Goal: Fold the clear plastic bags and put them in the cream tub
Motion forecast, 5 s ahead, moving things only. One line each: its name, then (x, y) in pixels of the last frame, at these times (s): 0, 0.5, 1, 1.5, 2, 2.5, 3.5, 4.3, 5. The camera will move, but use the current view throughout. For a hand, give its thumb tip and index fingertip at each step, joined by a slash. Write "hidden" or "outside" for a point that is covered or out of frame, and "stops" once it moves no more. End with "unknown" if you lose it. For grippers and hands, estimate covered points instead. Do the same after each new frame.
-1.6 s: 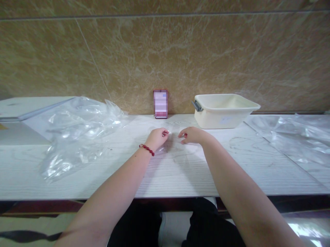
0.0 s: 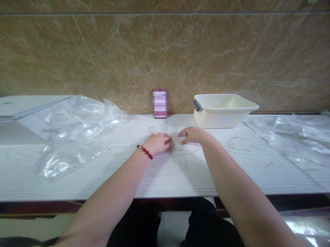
clear plastic bag: (172, 144) (172, 144) (171, 146) (171, 146) (167, 144) (162, 146) (164, 134) (165, 130) (165, 134)
left hand: (172, 144)/(171, 141) (171, 143)/(171, 139) (178, 149)/(179, 142) (176, 147)/(175, 142) (158, 134)/(161, 135) (154, 132)/(156, 135) (157, 135)/(162, 127) (157, 127)/(157, 126) (152, 131)/(150, 126)
right hand: (181, 144)/(178, 136) (183, 145)/(178, 136) (184, 145)/(178, 137) (185, 146)/(179, 137) (182, 140)/(179, 135) (177, 165)/(177, 166) (169, 125)/(170, 130) (176, 129)/(176, 131) (177, 133)/(179, 129)

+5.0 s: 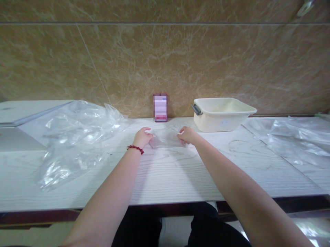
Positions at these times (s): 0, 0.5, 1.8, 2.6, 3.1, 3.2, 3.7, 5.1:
left hand: (153, 135)/(151, 130) (151, 133)/(147, 127) (155, 133)/(154, 127) (155, 132)/(157, 130) (158, 133)/(156, 127) (161, 133)/(158, 127) (172, 141)/(169, 134) (153, 131)/(153, 124)
right hand: (178, 136)/(180, 133) (180, 133)/(180, 128) (180, 131)/(178, 127) (180, 130)/(181, 131) (182, 128)/(183, 129) (183, 128)/(183, 129) (184, 127)/(184, 128) (162, 143)/(162, 134)

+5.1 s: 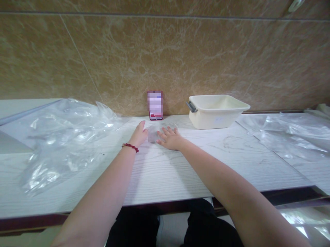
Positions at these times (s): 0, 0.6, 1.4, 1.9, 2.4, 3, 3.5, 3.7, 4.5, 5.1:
clear plastic bag: (159, 136) (163, 137) (165, 136) (166, 136) (166, 136) (162, 131) (160, 139) (160, 140) (161, 137) (162, 137)
left hand: (148, 130)/(147, 122) (162, 135)/(161, 128) (164, 137)/(160, 130) (164, 137)/(160, 130) (165, 138)/(169, 134) (151, 124)/(157, 123) (153, 132)/(158, 129) (154, 135)/(158, 130) stops
right hand: (156, 141)/(157, 132) (162, 138)/(160, 131) (179, 138)/(178, 138) (178, 139)/(178, 138) (172, 133)/(172, 132) (183, 115)/(168, 125) (169, 133)/(168, 134) (169, 133)/(168, 133) (171, 131)/(168, 129) (171, 130)/(170, 129)

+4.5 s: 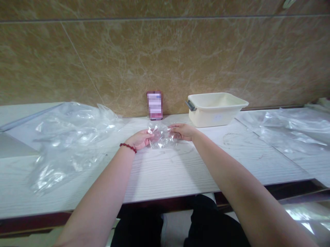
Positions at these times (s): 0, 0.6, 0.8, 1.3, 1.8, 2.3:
clear plastic bag: (162, 137) (162, 136) (161, 134) (162, 136) (164, 132) (164, 128)
left hand: (155, 136)/(159, 131) (154, 135)/(157, 130) (153, 133)/(156, 128) (155, 131)/(155, 127) (147, 122)/(160, 126) (153, 123)/(160, 126)
right hand: (171, 130)/(169, 128) (171, 129)/(170, 128) (171, 129)/(169, 127) (173, 129)/(172, 127) (174, 128)/(178, 126) (175, 126)/(179, 124)

